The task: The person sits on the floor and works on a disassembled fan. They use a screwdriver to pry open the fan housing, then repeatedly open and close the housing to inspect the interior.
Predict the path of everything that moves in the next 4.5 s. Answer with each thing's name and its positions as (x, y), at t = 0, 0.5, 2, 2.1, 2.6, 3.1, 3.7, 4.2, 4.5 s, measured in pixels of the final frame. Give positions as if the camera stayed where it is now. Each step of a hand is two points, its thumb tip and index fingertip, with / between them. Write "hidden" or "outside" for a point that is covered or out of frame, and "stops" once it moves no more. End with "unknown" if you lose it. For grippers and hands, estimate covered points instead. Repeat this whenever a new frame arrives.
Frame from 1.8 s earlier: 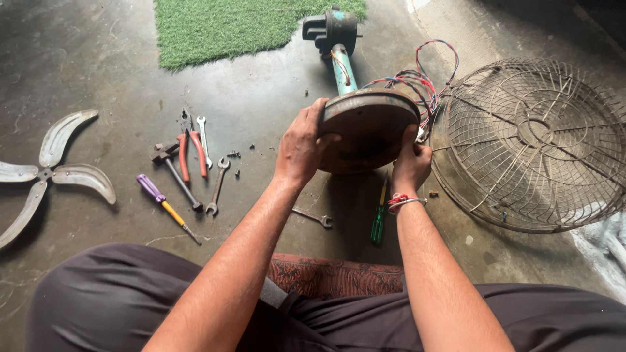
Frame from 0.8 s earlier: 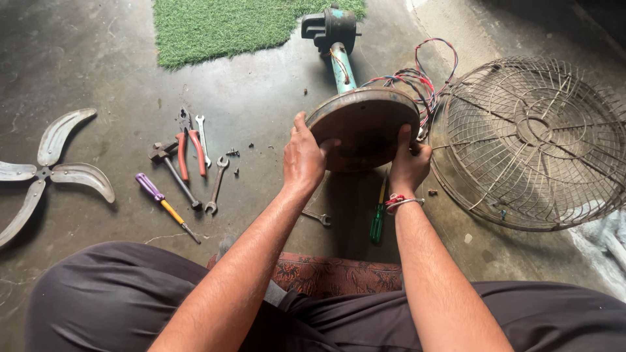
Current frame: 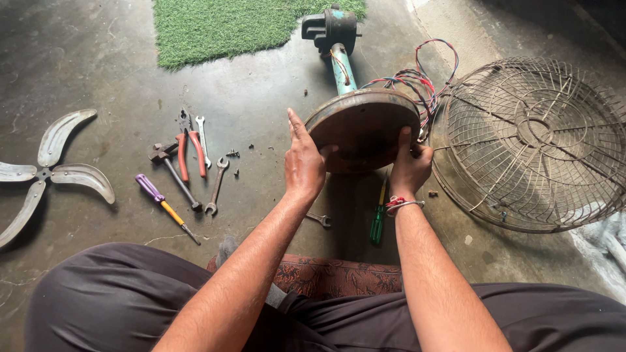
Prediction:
left hand: (332, 147)/(281, 110) (329, 146)/(299, 118) (333, 147)/(300, 123) stops
right hand: (404, 131)/(410, 151) (400, 130)/(408, 147) (363, 116)/(369, 114) stops

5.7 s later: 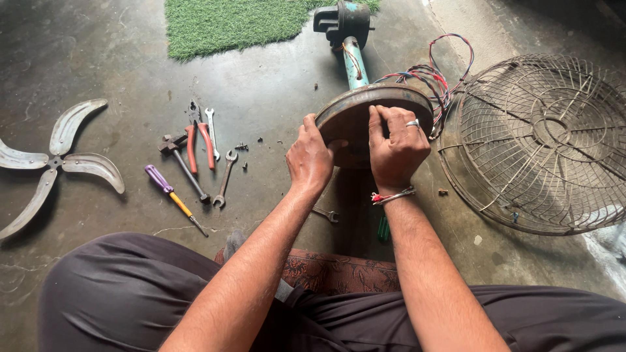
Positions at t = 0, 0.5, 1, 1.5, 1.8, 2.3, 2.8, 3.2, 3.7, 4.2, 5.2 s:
left hand: (344, 142)/(311, 117) (343, 141)/(310, 116) (343, 143)/(310, 117) (342, 139)/(333, 88) stops

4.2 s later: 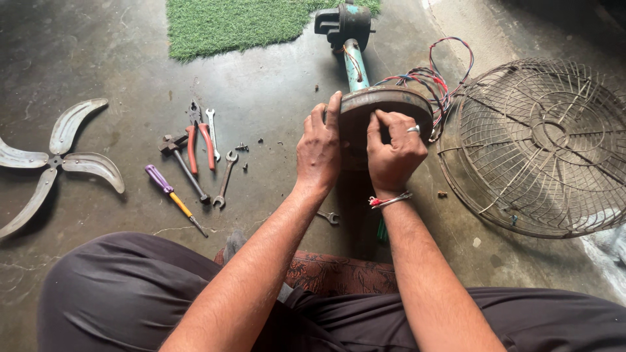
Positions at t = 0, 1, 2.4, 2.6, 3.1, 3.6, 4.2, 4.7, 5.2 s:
fan body with round rusty base, teal stem and motor: (365, 113) (365, 112) (368, 111) (369, 112) (378, 117) (379, 116) (377, 116) (375, 116) (372, 103)
left hand: (342, 142)/(335, 91) (341, 140)/(334, 91) (353, 132)/(341, 106) (350, 132)/(341, 107) (349, 131)/(338, 104) (343, 128)/(332, 113) (334, 131)/(323, 125) (337, 127)/(320, 122) (329, 102)/(309, 109)
right hand: (376, 113)/(381, 112) (375, 113)/(380, 116) (383, 115)/(386, 115) (377, 115)/(383, 110) (426, 141)/(428, 144) (433, 145)/(428, 148) (441, 138)/(438, 141) (431, 142)/(425, 141) (443, 127)/(434, 130)

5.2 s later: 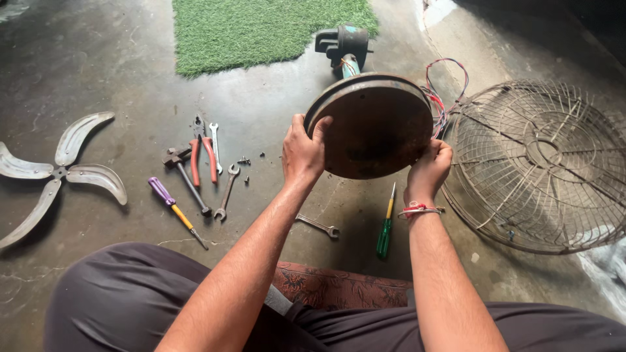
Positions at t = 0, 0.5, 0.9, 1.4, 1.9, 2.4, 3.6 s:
fan body with round rusty base, teal stem and motor: (369, 117) (371, 118) (370, 120) (367, 119) (367, 124) (367, 130) (360, 140)
left hand: (328, 116)/(309, 123) (333, 116)/(315, 132) (331, 115)/(316, 130) (332, 113)/(318, 128) (329, 121)/(315, 131) (330, 131)/(316, 139) (333, 157)/(301, 167)
right hand: (436, 141)/(428, 143) (442, 146)/(437, 144) (440, 152)/(428, 148) (431, 160)/(418, 157) (358, 200)/(361, 198) (413, 172)/(414, 157) (398, 168)/(425, 155)

